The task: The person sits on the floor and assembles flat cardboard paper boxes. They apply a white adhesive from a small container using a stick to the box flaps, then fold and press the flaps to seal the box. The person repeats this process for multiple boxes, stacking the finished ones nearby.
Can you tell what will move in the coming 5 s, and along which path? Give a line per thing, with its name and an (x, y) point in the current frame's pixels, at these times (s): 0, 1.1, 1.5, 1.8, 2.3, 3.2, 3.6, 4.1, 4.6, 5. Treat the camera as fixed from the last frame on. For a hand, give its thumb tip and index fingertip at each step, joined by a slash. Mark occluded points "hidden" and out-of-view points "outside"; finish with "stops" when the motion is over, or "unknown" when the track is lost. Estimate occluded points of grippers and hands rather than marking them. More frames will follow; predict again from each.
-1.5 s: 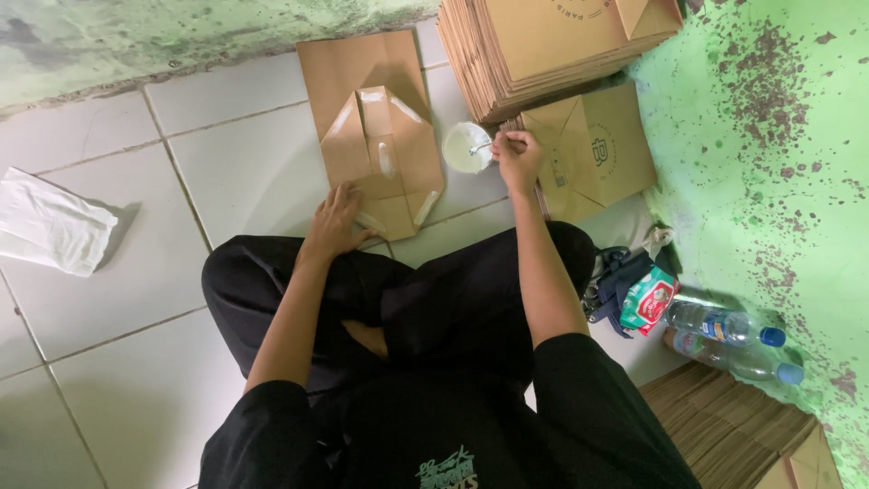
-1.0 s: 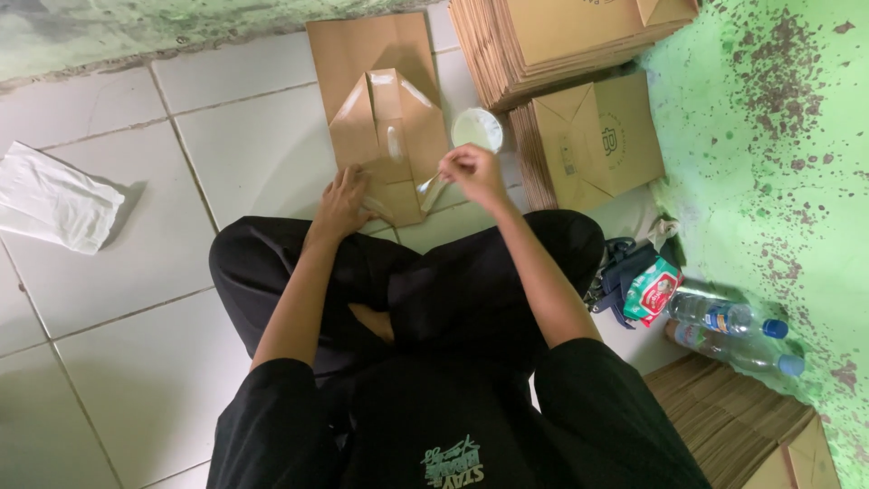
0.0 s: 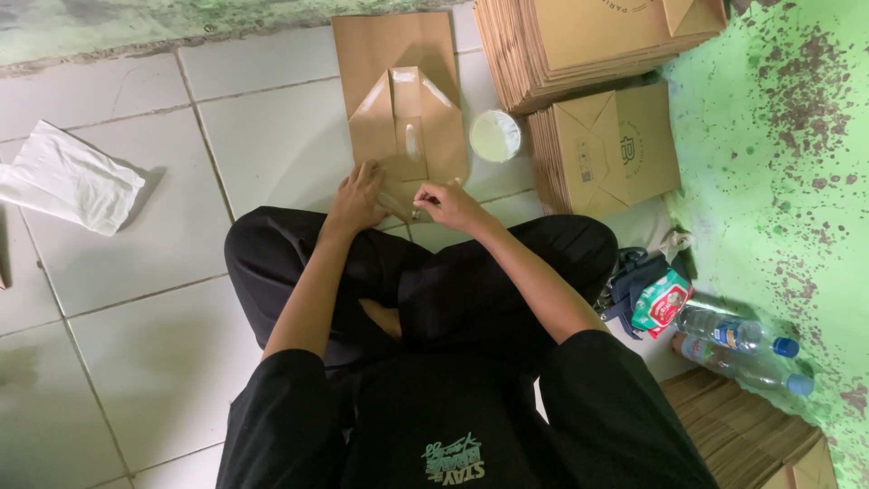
thin glue applicator stick: (420, 208) (508, 144) (507, 142) (511, 136) (451, 182) (447, 192) (430, 208) (415, 197) stops
right hand: (414, 204)/(418, 205) (510, 135)/(515, 135) (510, 134)/(514, 133) (527, 128)/(533, 125) (460, 170)/(463, 164) (444, 185)/(444, 182) (428, 199)/(427, 197) (413, 193)/(413, 190) (409, 202)/(408, 200) (412, 197)/(411, 197)

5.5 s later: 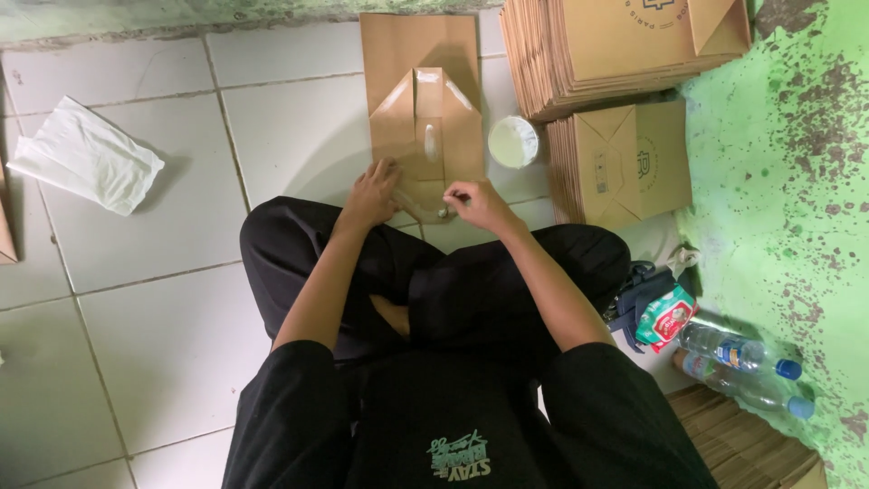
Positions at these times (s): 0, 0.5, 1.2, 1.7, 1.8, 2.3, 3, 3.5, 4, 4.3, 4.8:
thin glue applicator stick: (449, 206) (450, 205) (503, 154) (499, 154) stops
left hand: (400, 211)/(400, 174) (402, 211)/(400, 174) (383, 180)/(392, 162) (389, 141)/(382, 84) (390, 143)/(390, 99) (404, 150)/(405, 136) (402, 151)/(391, 129) (416, 154)/(412, 154) (406, 211)/(414, 162) (396, 205)/(405, 161) (389, 182)/(405, 164)
right hand: (443, 198)/(444, 198) (447, 197)/(446, 197) (496, 144)/(511, 131) (462, 124)/(466, 68) (471, 120)/(459, 79) (423, 158)/(402, 127) (464, 134)/(464, 137) (433, 166)/(431, 158) (442, 174)/(436, 167) (460, 198)/(434, 156) (439, 178)/(434, 128)

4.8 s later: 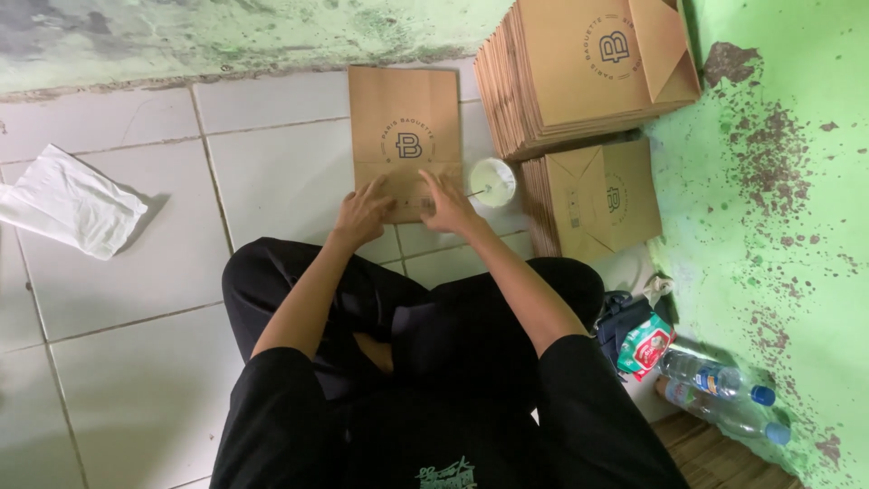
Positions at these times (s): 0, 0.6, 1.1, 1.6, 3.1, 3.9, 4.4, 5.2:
left hand: (378, 221)/(393, 203) (356, 232)/(389, 191) (346, 232)/(386, 199) (378, 223)/(389, 195) (373, 219)/(386, 194) (378, 230)/(391, 194) (412, 228)/(417, 194) (400, 229)/(387, 187)
right hand: (426, 217)/(420, 170) (380, 218)/(397, 167) (398, 178)/(404, 174) (402, 212)/(388, 188) (410, 233)/(392, 224) (468, 248)/(454, 230) (416, 212)/(410, 190) (452, 241)/(455, 228)

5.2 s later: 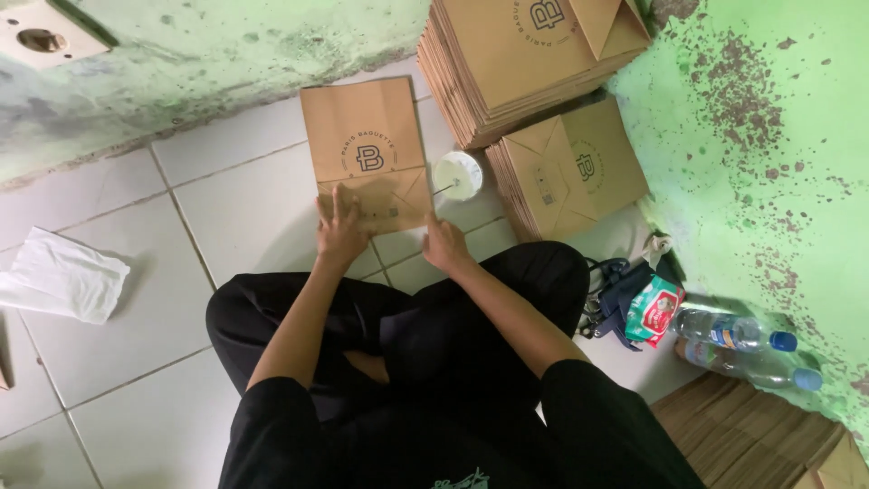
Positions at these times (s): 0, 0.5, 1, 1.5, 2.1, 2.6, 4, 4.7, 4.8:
brown paper bag with logo: (367, 158) (363, 184) (347, 143) (684, 102) (584, 159) (581, 162) (588, 168) stops
brown paper bag with logo: (540, 24) (540, 24) (540, 24) (540, 24) (540, 24) (540, 24) (513, 60) (291, 148) (276, 160)
left hand: (378, 237)/(358, 198) (361, 256)/(324, 224) (368, 224)/(312, 194) (581, 136)/(581, 72) (548, 211)/(551, 178) (545, 213)/(544, 200) (464, 131)/(438, 116) (228, 193)/(298, 183) (200, 195)/(269, 181)
right hand: (430, 239)/(431, 226) (394, 232)/(426, 216) (404, 217)/(423, 208) (614, 182)/(657, 166) (557, 222)/(563, 244) (555, 225)/(564, 251) (559, 81)/(554, 96) (367, 249)/(367, 240) (377, 240)/(378, 232)

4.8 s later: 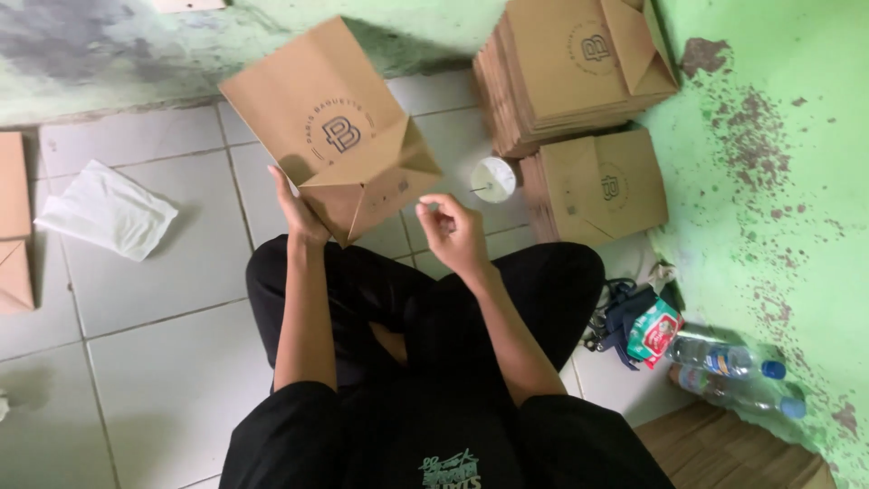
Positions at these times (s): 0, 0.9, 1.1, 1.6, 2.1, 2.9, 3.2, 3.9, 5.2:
brown paper bag with logo: (334, 129) (401, 168) stops
thin glue applicator stick: (481, 189) (481, 189) (481, 189) (481, 189) (481, 189) (481, 189) (481, 189) (493, 182) (509, 171)
left hand: (270, 144)/(322, 148) (385, 205)/(371, 207) (388, 230)/(379, 225) (396, 236)/(383, 189) (383, 220)/(385, 189) (368, 212)/(365, 203) (403, 235)/(405, 225) (448, 239)/(458, 232) (424, 241)/(410, 224)
right hand: (420, 210)/(421, 204) (434, 211)/(434, 203) (422, 229)/(426, 207) (402, 226)/(424, 180) (420, 216)/(413, 192) (478, 191)/(472, 179) (478, 200)/(485, 176) (490, 177)/(492, 172) (512, 168)/(516, 158)

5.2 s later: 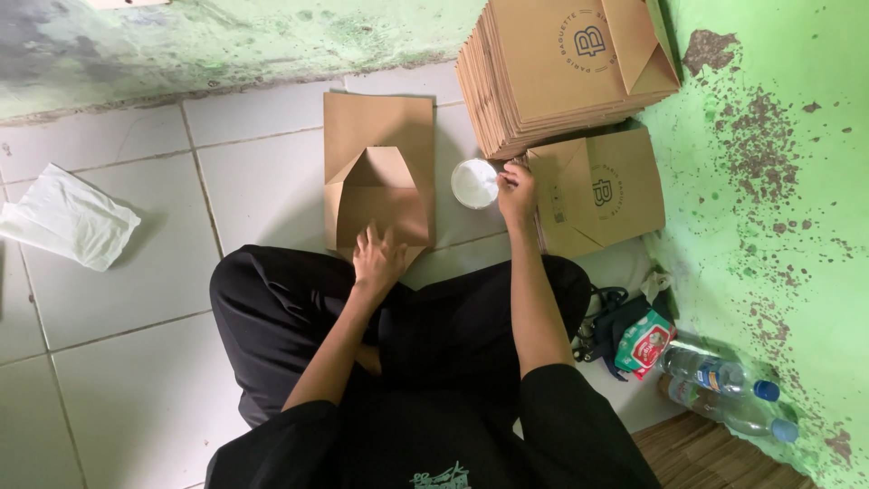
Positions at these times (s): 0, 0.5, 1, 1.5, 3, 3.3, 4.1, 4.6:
thin glue applicator stick: (496, 178) (454, 165) (363, 206) (357, 219) (391, 210) (390, 216) (392, 206) (361, 226)
left hand: (405, 251)/(391, 232) (409, 264)/(393, 245) (420, 263)/(386, 239) (421, 264)/(385, 235) (422, 264)/(388, 252) (423, 264)/(390, 251) stops
right hand: (499, 175)/(503, 164) (470, 159)/(478, 154) (365, 200)/(366, 192) (358, 218)/(356, 213) (388, 207)/(384, 206) (389, 211)/(385, 210) (392, 201)/(387, 200) (356, 212)/(352, 212)

